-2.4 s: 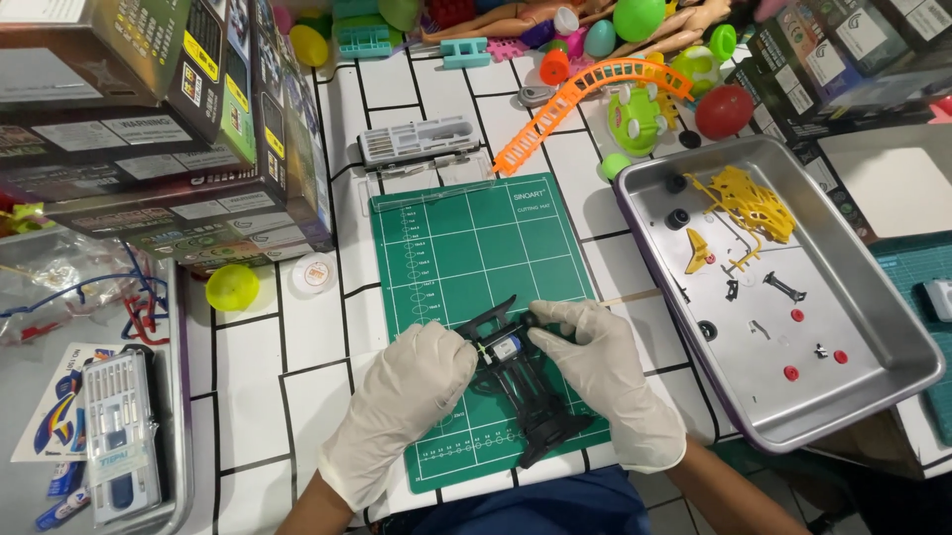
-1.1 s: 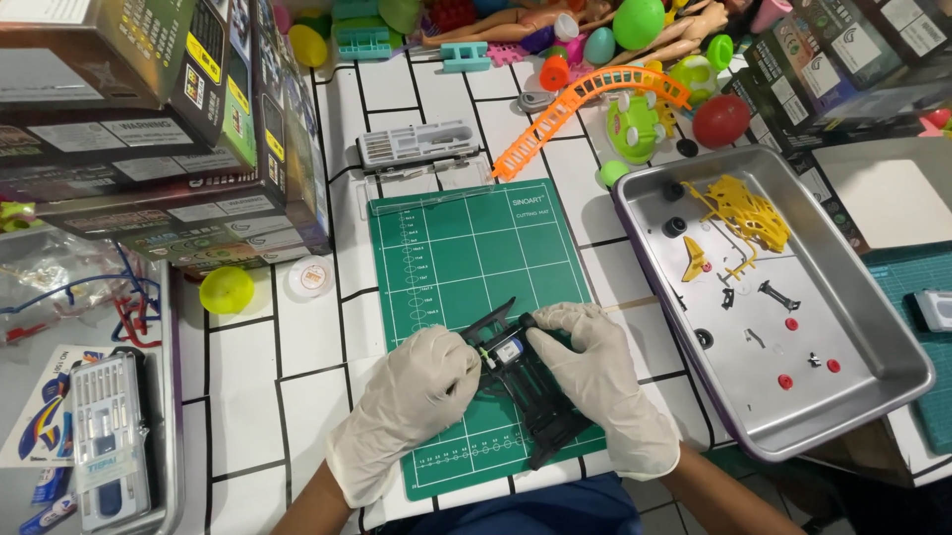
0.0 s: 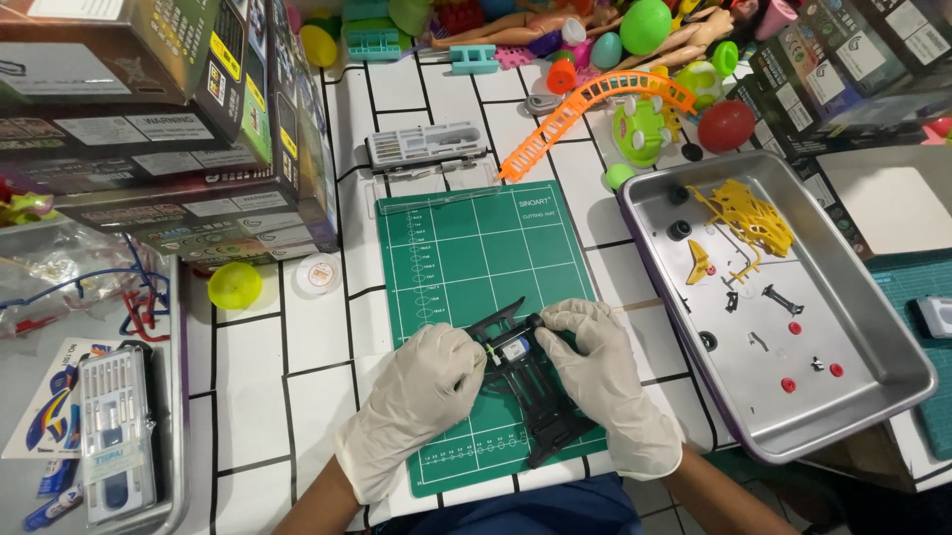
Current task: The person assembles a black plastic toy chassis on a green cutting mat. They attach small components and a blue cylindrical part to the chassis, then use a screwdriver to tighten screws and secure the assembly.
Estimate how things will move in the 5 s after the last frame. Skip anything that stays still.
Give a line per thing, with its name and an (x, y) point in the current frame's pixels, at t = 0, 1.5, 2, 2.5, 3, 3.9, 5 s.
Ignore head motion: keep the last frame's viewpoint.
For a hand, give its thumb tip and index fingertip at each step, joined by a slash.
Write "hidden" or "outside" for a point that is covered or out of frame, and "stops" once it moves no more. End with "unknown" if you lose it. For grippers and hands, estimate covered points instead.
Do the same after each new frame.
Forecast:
black toy car chassis: (531, 386) (536, 385) (538, 382) (538, 381) (538, 383) (542, 389) (522, 332)
small black wheel: (708, 340) (708, 340) (708, 340) (708, 340) (708, 340) (708, 340) (618, 400)
left hand: (475, 354)/(468, 373) (478, 355)/(478, 373) (466, 363)/(475, 377) (480, 354)/(475, 366) (471, 351)/(478, 358) (461, 353)/(492, 316) (496, 421)/(465, 382)
right hand: (541, 334)/(541, 325) (542, 332)/(548, 317) (540, 330)/(545, 320) (541, 336)/(541, 315) (544, 341)/(539, 313) (770, 366)/(767, 325) (628, 414)/(611, 380)

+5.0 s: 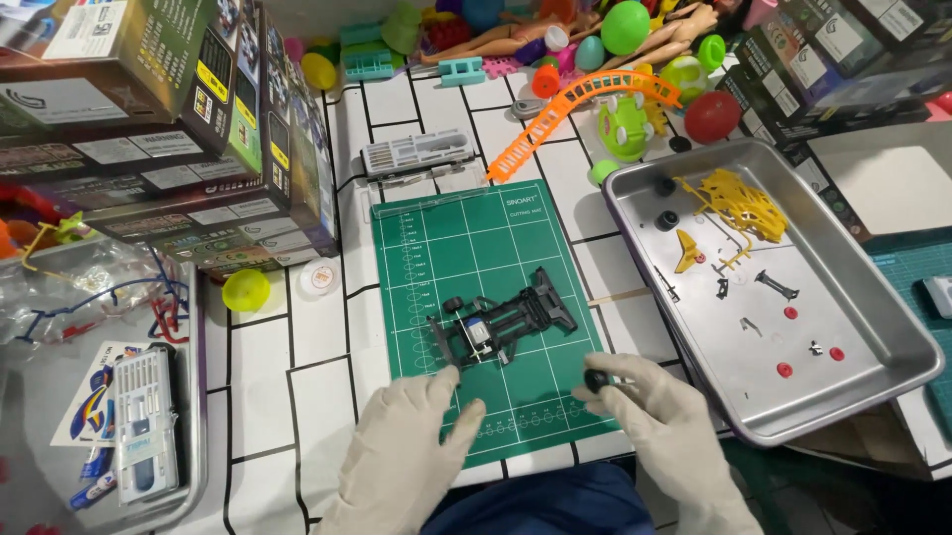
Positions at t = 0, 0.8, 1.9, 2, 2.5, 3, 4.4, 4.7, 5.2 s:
black toy car chassis: (506, 320) (505, 339) (509, 336) (511, 338) (507, 329) (510, 331) (518, 328) stops
small black wheel: (597, 380) (553, 379) (554, 376) (558, 377) (570, 361) (559, 352) (570, 352) stops
left hand: (481, 404)/(453, 369) (494, 401)/(466, 352) (469, 394)/(522, 353) (475, 386)/(523, 355) (507, 398)/(506, 350) (512, 395)/(509, 345) (521, 398)/(517, 343) (531, 391)/(522, 341) (428, 385)/(506, 336)
right hand: (604, 393)/(591, 362) (552, 393)/(542, 362) (556, 392)/(544, 362) (556, 393)/(545, 361) (570, 376)/(569, 352) (569, 359)/(561, 339) (565, 392)/(565, 347) (548, 402)/(573, 345) (575, 375)/(577, 347)

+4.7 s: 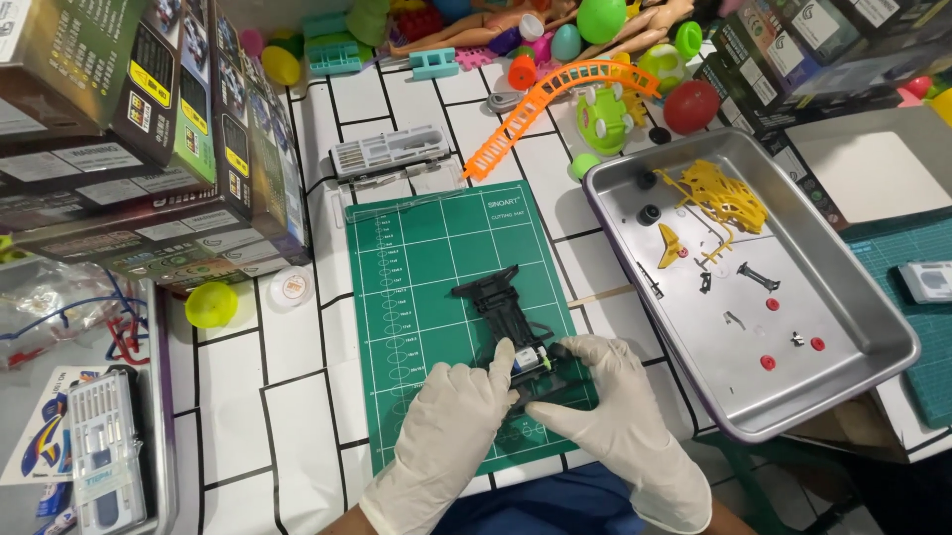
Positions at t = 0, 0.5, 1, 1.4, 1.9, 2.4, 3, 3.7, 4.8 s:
black toy car chassis: (510, 330) (507, 330) (512, 366) (515, 373) stops
small black wheel: (558, 352) (557, 357) (565, 349) (554, 335) (545, 333) (544, 327) (541, 329) stops
left hand: (516, 396)/(505, 346) (409, 399)/(488, 344) (495, 428)/(523, 335) (520, 415)/(531, 317) (541, 416)/(525, 314) (542, 418)/(527, 313) (546, 422)/(524, 318) (548, 422)/(521, 325) (529, 428)/(515, 323)
right hand: (533, 410)/(558, 348) (561, 379)/(561, 350) (578, 359)/(570, 348) (566, 345)/(559, 329) (558, 337)/(547, 326) (559, 330)/(548, 322) (556, 335)/(544, 323) (533, 429)/(532, 345) (535, 417)/(532, 331)

